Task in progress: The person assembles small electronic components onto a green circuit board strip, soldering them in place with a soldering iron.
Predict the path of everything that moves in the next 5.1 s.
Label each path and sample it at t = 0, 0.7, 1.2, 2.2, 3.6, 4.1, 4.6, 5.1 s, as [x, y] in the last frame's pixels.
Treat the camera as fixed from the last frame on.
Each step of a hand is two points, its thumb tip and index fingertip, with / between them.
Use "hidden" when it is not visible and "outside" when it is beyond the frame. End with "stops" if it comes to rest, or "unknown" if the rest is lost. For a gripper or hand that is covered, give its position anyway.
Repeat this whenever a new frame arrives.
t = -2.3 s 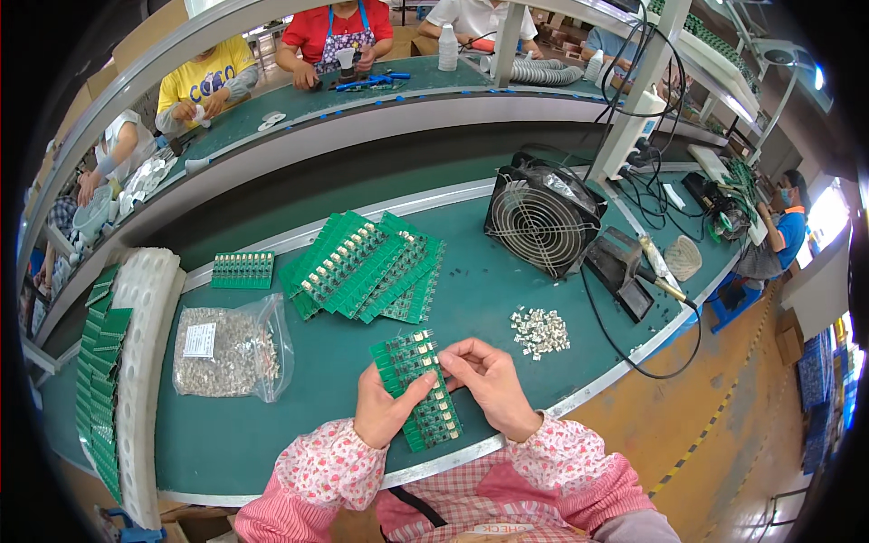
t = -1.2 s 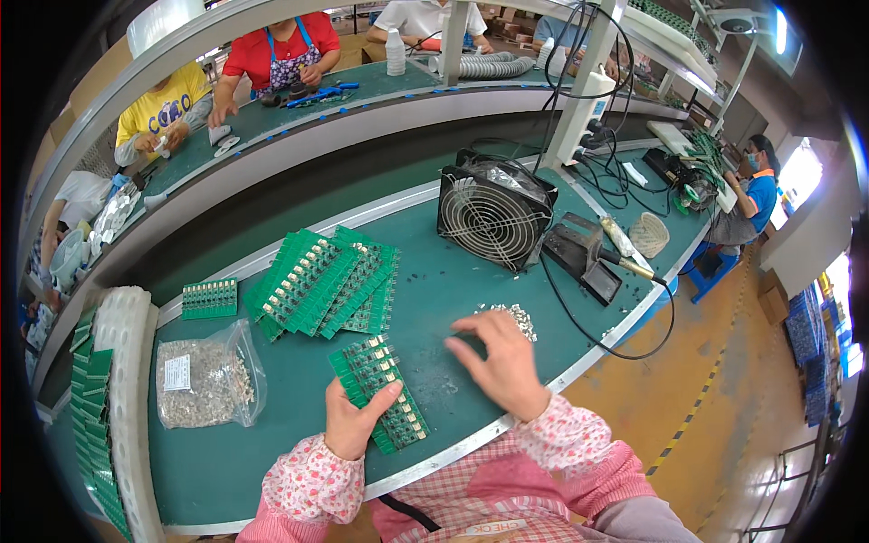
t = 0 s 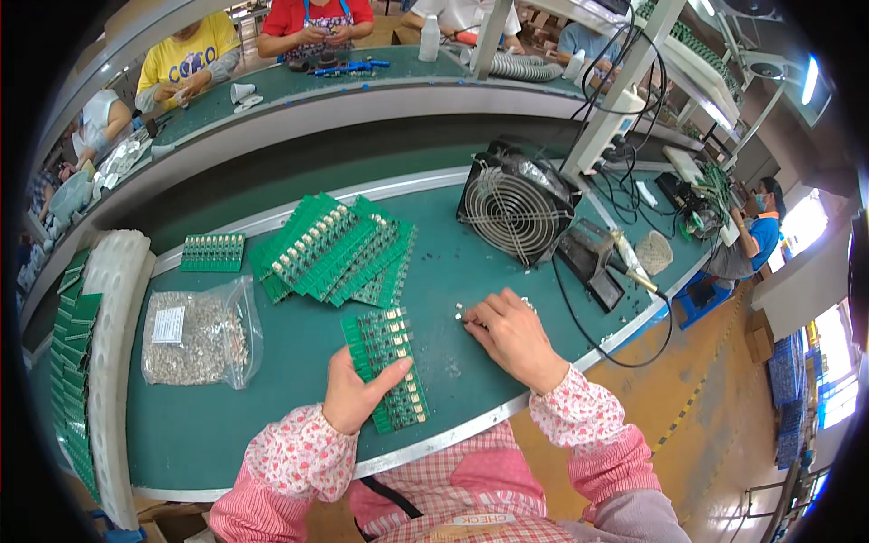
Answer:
green circuit board strip: [387, 369] [386, 370] [384, 366] [392, 379] [385, 360] [393, 359] [384, 353] [385, 349]
small white connector: hidden [456, 314] [411, 346] [418, 363] [408, 353] [418, 352] hidden hidden
left hand: [407, 363]/[401, 348] [409, 365]/[402, 347] [406, 361]/[398, 345] [416, 378]/[411, 355] [412, 369]/[405, 346] [419, 377]/[409, 347] [409, 368]/[396, 341] [411, 363]/[399, 340]
right hand: [477, 326]/[476, 313] [464, 318]/[469, 310] [424, 342]/[420, 343] [427, 360]/[425, 360] [420, 348]/[420, 350] [426, 351]/[428, 346] [477, 312]/[481, 303] [455, 342]/[454, 333]

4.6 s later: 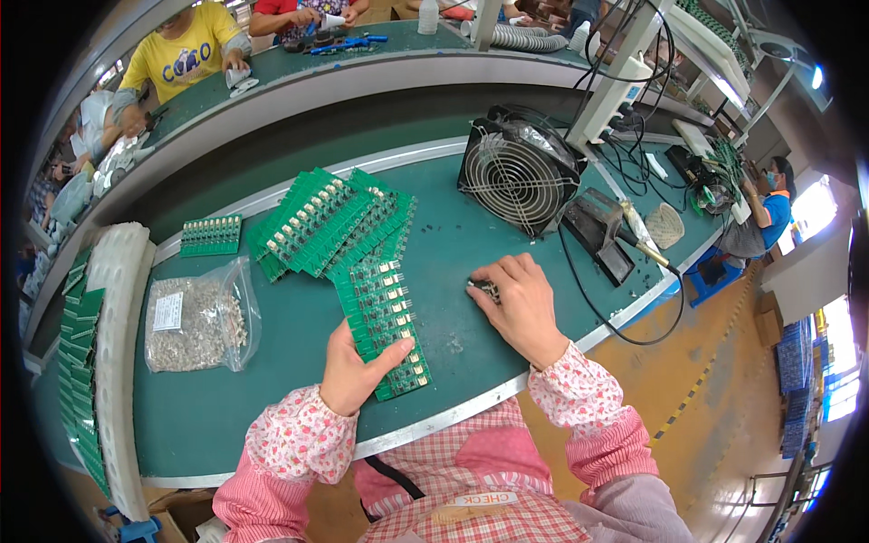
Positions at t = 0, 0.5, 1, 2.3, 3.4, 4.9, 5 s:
small white connector: hidden hidden hidden hidden [449, 314] [408, 330] [410, 330]
right hand: [481, 285]/[485, 275] [458, 316]/[457, 307] [459, 314]/[455, 301] [450, 312]/[451, 302] [459, 321]/[462, 313] [417, 328]/[416, 324] [419, 327]/[420, 322]

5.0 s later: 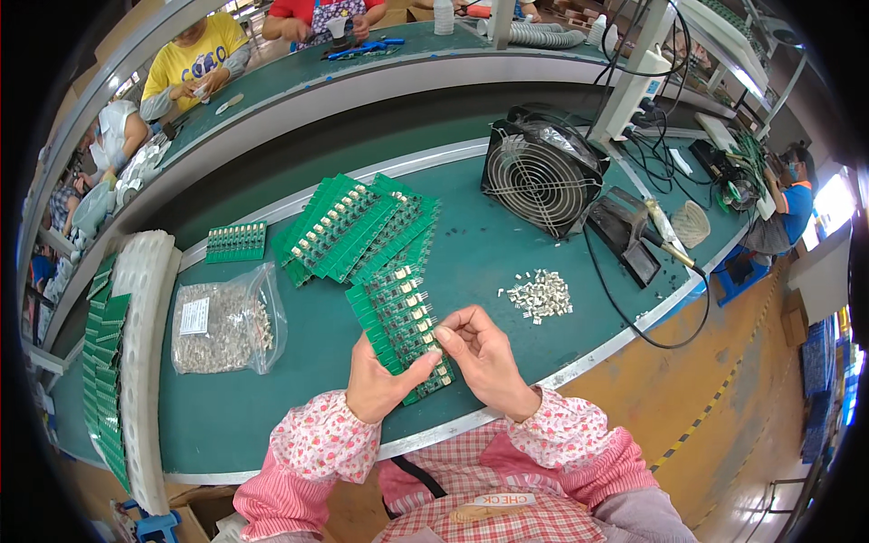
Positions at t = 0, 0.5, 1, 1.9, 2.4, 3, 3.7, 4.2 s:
green circuit board strip: [401, 334] [400, 330] [399, 326] [397, 328] [395, 316] [400, 316] [398, 315] [390, 311]
small white connector: hidden hidden [471, 316] [435, 338] hidden hidden hidden hidden
small white connector: hidden hidden hidden hidden hidden hidden [488, 308] [436, 336]
right hand: [439, 334]/[441, 329] [506, 297]/[511, 285] [487, 315]/[491, 307] [442, 339]/[445, 336] [514, 301]/[517, 287] [510, 304]/[510, 297] [498, 312]/[500, 305] [449, 335]/[447, 335]

